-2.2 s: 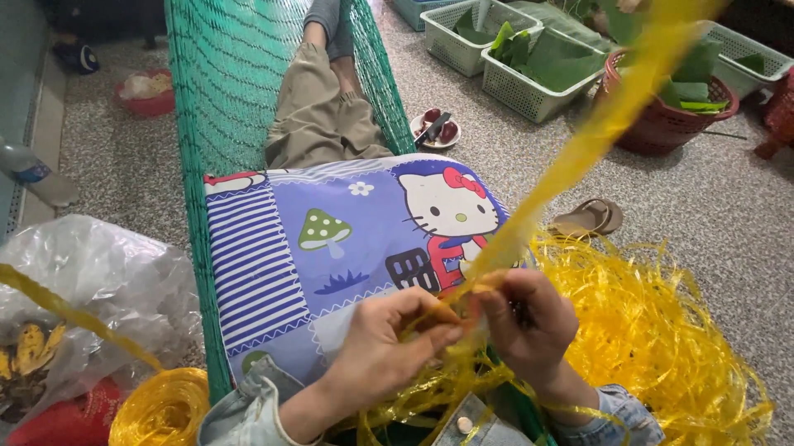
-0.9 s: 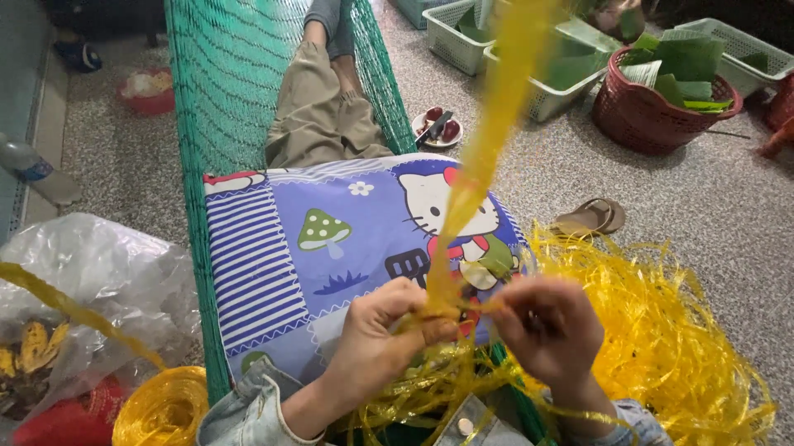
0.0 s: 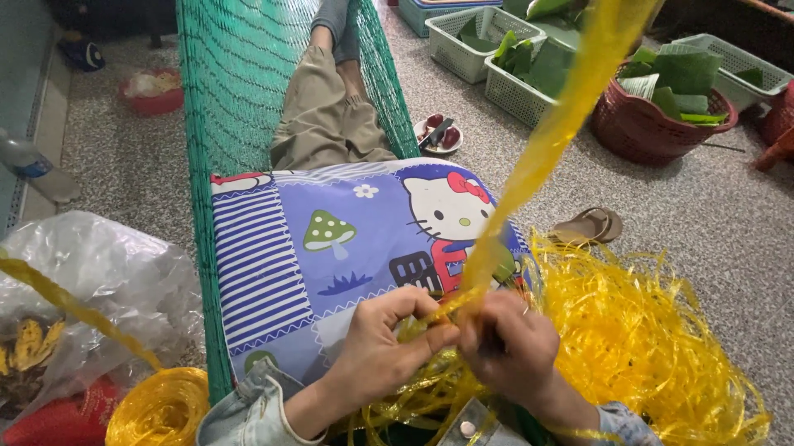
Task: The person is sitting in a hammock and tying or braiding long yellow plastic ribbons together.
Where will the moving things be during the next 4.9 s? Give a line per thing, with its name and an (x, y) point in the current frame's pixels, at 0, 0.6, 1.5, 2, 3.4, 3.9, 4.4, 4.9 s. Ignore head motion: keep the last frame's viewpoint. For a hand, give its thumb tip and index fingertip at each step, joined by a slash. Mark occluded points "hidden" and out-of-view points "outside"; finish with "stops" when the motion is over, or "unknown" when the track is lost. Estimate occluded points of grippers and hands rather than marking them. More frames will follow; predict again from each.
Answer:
long yellow plastic ribbon: (481, 263) (491, 272) (487, 288) (484, 278) (445, 258) (456, 264) (485, 266) (490, 269)
small dark thread snips: (491, 339) (503, 332) (492, 340) (497, 327) (507, 346) (495, 339) (506, 338) (518, 337)
left hand: (460, 336)/(452, 334) (439, 331)/(446, 321) (463, 372)/(460, 376) (433, 322)/(428, 337) (444, 313)/(432, 307) (451, 323)/(446, 313) (448, 317)/(454, 315) (394, 328)/(404, 313)
right hand: (466, 316)/(474, 313) (459, 334)/(469, 331) (469, 371)/(486, 371) (455, 336)/(469, 345) (470, 324)/(468, 315) (450, 326)/(454, 301) (505, 345)/(499, 347) (474, 325)/(472, 321)

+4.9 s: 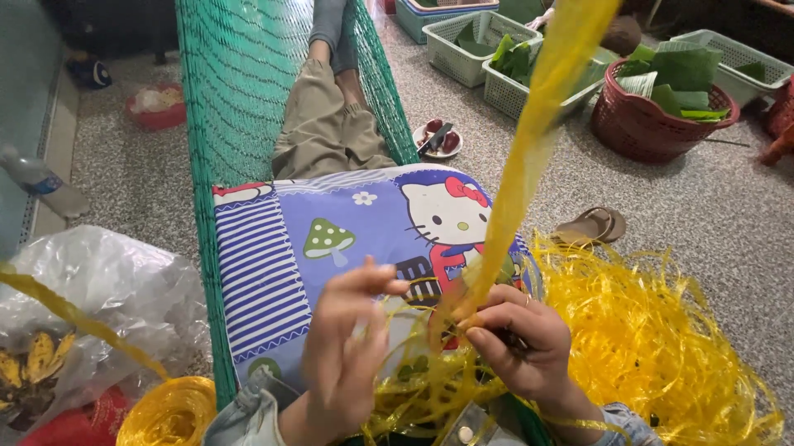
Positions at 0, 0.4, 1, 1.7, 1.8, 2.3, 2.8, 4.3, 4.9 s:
long yellow plastic ribbon: (484, 275) (497, 281) (475, 286) (476, 281) (467, 272) (418, 275) (420, 267) (445, 259) (412, 257)
small dark thread snips: (514, 342) (515, 355) (519, 366) (502, 357) (494, 357) (484, 361) (485, 351) hidden (476, 364)
left hand: (389, 335)/(398, 320) (446, 344)/(443, 320) (456, 341)/(457, 335) (449, 330)/(444, 325) (439, 320)/(437, 316) (442, 333)/(448, 327) (455, 332)/(434, 307) (448, 316)/(442, 292) (437, 258)/(438, 228)
right hand: (470, 331)/(469, 326) (474, 347)/(473, 345) (485, 362)/(470, 354) (462, 348)/(446, 337) (455, 338)/(446, 325) (442, 354)/(448, 333) (454, 342)/(441, 333) (458, 331)/(445, 335) (444, 360)/(432, 366)

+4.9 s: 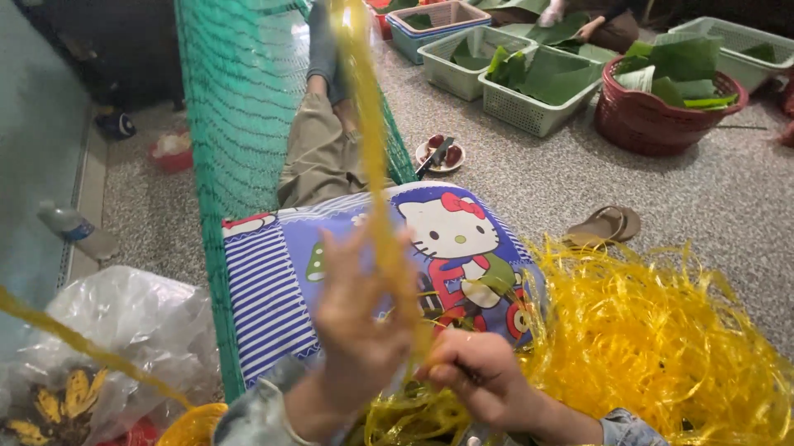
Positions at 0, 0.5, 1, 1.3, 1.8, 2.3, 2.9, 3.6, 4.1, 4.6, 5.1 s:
long yellow plastic ribbon: (397, 273) (297, 264) (426, 270) (393, 262) (404, 235) (438, 271) (364, 253) (461, 288) (345, 245) (479, 285) (409, 276)
left hand: (417, 272)/(414, 244) (213, 250)/(322, 197) (438, 345)/(447, 325) (424, 295)/(430, 279) (366, 166)/(378, 153) (432, 338)/(436, 318) (272, 12)/(214, 104) (451, 363)/(461, 343) (193, 102)/(249, 105) (463, 353)/(466, 332) (400, 309)/(379, 282)
right hand: (436, 371)/(428, 378) (505, 392)/(501, 393) (445, 434)/(470, 292) (430, 373)/(425, 377) (492, 406)/(463, 402) (452, 393)/(463, 320) (445, 424)/(435, 419) (448, 400)/(442, 326) (439, 434)/(443, 423) (502, 428)/(481, 297) (439, 400)/(426, 402)

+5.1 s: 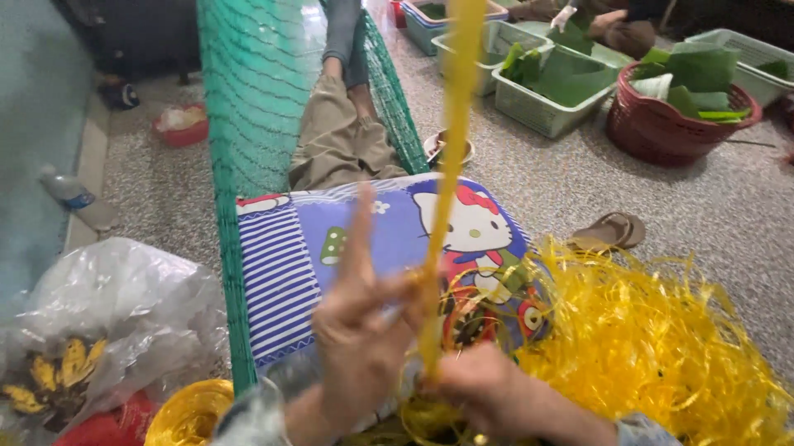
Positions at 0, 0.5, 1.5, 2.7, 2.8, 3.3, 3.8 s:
long yellow plastic ribbon: (433, 266) (415, 249) (513, 278) (453, 267) (460, 271) (489, 287) (500, 289)
small dark thread snips: hidden hidden (525, 319) (516, 361) (514, 347) (501, 345) hidden
left hand: (432, 298)/(418, 269) (431, 307)/(433, 292) (445, 331)/(449, 323) (440, 342)/(460, 325) (448, 344)/(465, 323) (462, 364)/(482, 334) (464, 379)/(489, 343)
right hand: (449, 391)/(436, 392) (553, 344)/(545, 301) (484, 329)/(473, 335) (512, 376)/(479, 350) (510, 363)/(483, 342) (478, 360)/(458, 360) (475, 371)/(505, 377)

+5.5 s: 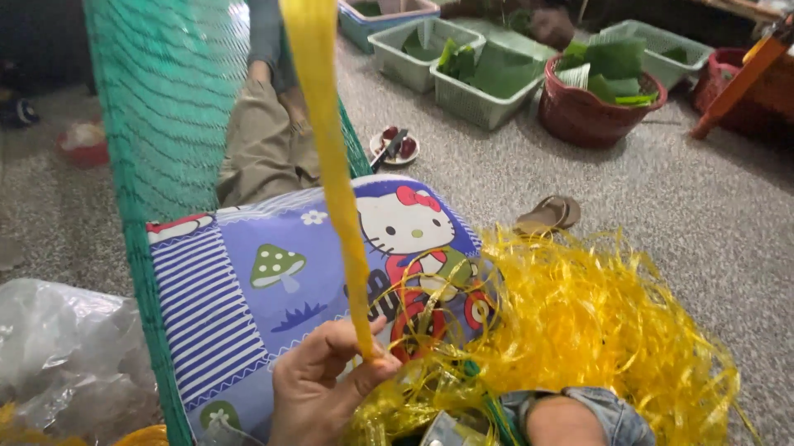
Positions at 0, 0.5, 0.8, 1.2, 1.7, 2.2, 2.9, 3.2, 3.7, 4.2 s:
long yellow plastic ribbon: (357, 291) (346, 287) (368, 293) (395, 287) (412, 277) (370, 286) (387, 283) (375, 287) (383, 280) (375, 291)
small dark thread snips: hidden hidden hidden (445, 332) (457, 315) (435, 331) (441, 321) (437, 332) (434, 306) (445, 374)
left hand: (389, 364)/(376, 356) (367, 342)/(379, 325) (375, 347)/(385, 348) (373, 348)/(402, 353) (389, 342)/(362, 342) (367, 337)/(353, 328) (363, 333)/(356, 321) (381, 343)/(381, 332) (387, 364)/(384, 363) (396, 356)/(374, 352)

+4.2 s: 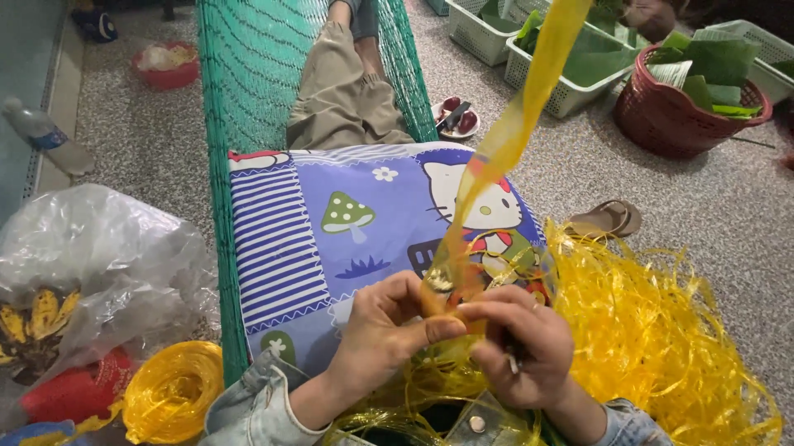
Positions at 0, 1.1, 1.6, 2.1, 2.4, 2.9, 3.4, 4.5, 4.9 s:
long yellow plastic ribbon: (449, 258) (516, 283) (523, 306) (435, 199) (480, 230) (529, 258) (499, 112) (432, 164) (516, 263)
small dark thread snips: (512, 354) (513, 346) (511, 354) (501, 360) hidden hidden hidden hidden (551, 313)
left hand: (462, 326)/(439, 318) (460, 321)/(451, 304) (485, 378)/(507, 344) unknown
right hand: (475, 346)/(466, 310) (473, 339)/(468, 338) (497, 324)/(483, 320) (471, 348)/(463, 341) (632, 283)/(636, 263) (495, 337)/(487, 341) (502, 359)/(481, 327) (577, 322)/(532, 278) (508, 308)/(501, 274)

